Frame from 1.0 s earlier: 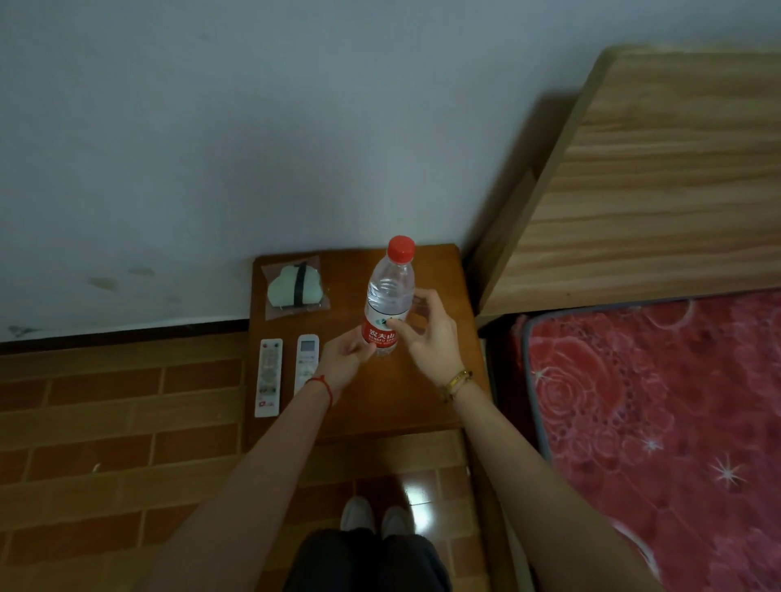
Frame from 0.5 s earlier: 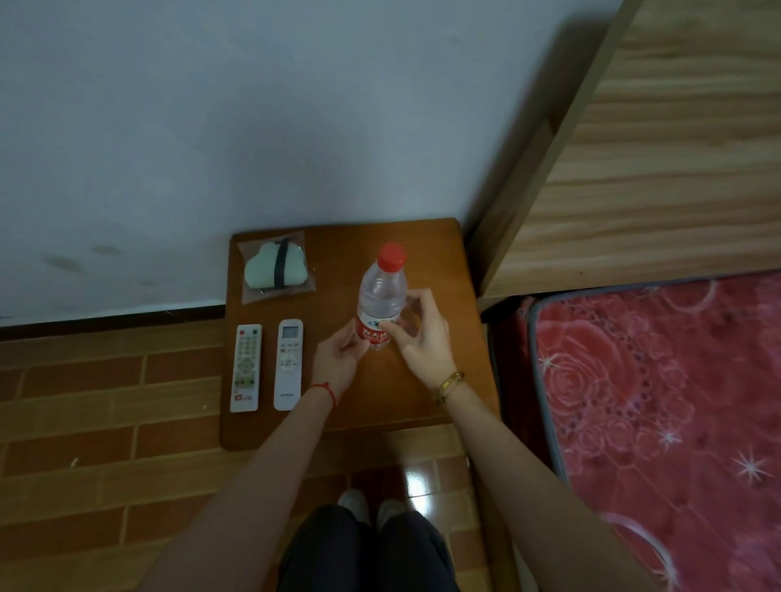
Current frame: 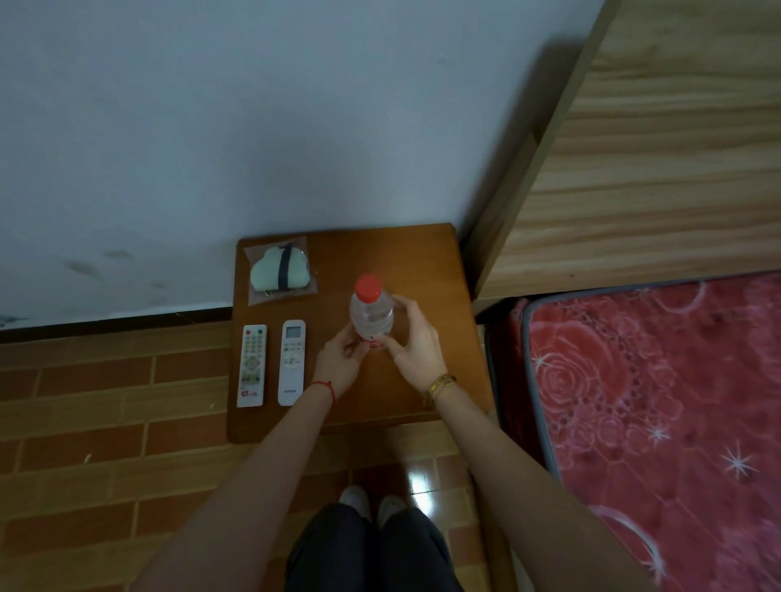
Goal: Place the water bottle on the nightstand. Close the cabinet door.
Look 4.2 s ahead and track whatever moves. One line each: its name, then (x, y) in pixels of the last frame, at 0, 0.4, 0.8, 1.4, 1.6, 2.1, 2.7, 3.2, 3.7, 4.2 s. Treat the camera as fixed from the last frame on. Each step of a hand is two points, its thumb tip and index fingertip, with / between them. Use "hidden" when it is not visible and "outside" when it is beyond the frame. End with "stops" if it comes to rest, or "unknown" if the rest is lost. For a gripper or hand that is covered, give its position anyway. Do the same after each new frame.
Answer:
left hand: (368, 342)/(364, 320) (326, 342)/(309, 300) (161, 367)/(146, 245) unknown
right hand: (377, 336)/(393, 300) (415, 324)/(433, 278) (417, 302)/(452, 204) unknown

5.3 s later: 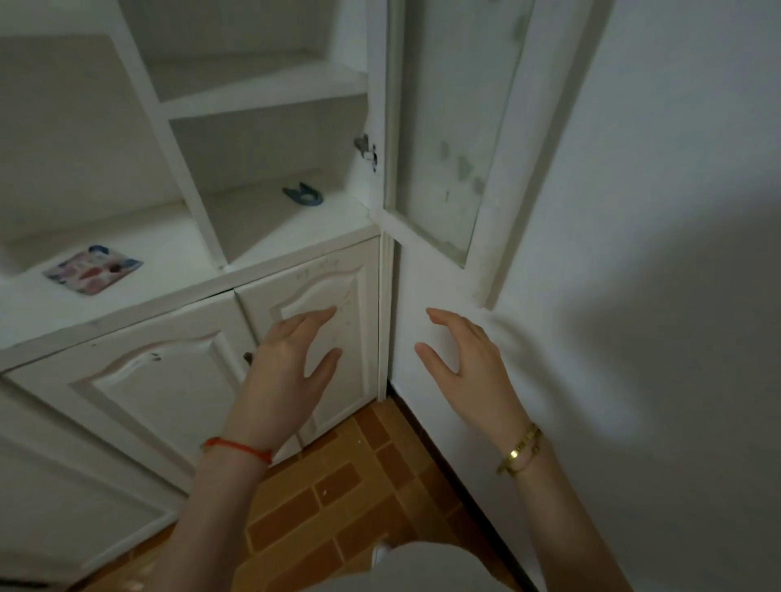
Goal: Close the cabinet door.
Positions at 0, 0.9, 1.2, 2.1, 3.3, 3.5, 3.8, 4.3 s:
white cabinet door with glass pane: (466, 132) (466, 132) (466, 132) outside outside outside outside outside
left hand: (337, 353)/(334, 310) outside outside outside (150, 30)/outside (133, 23)/outside (127, 23)/outside (122, 20)/outside
right hand: (419, 342)/(428, 308) outside outside outside outside outside outside outside

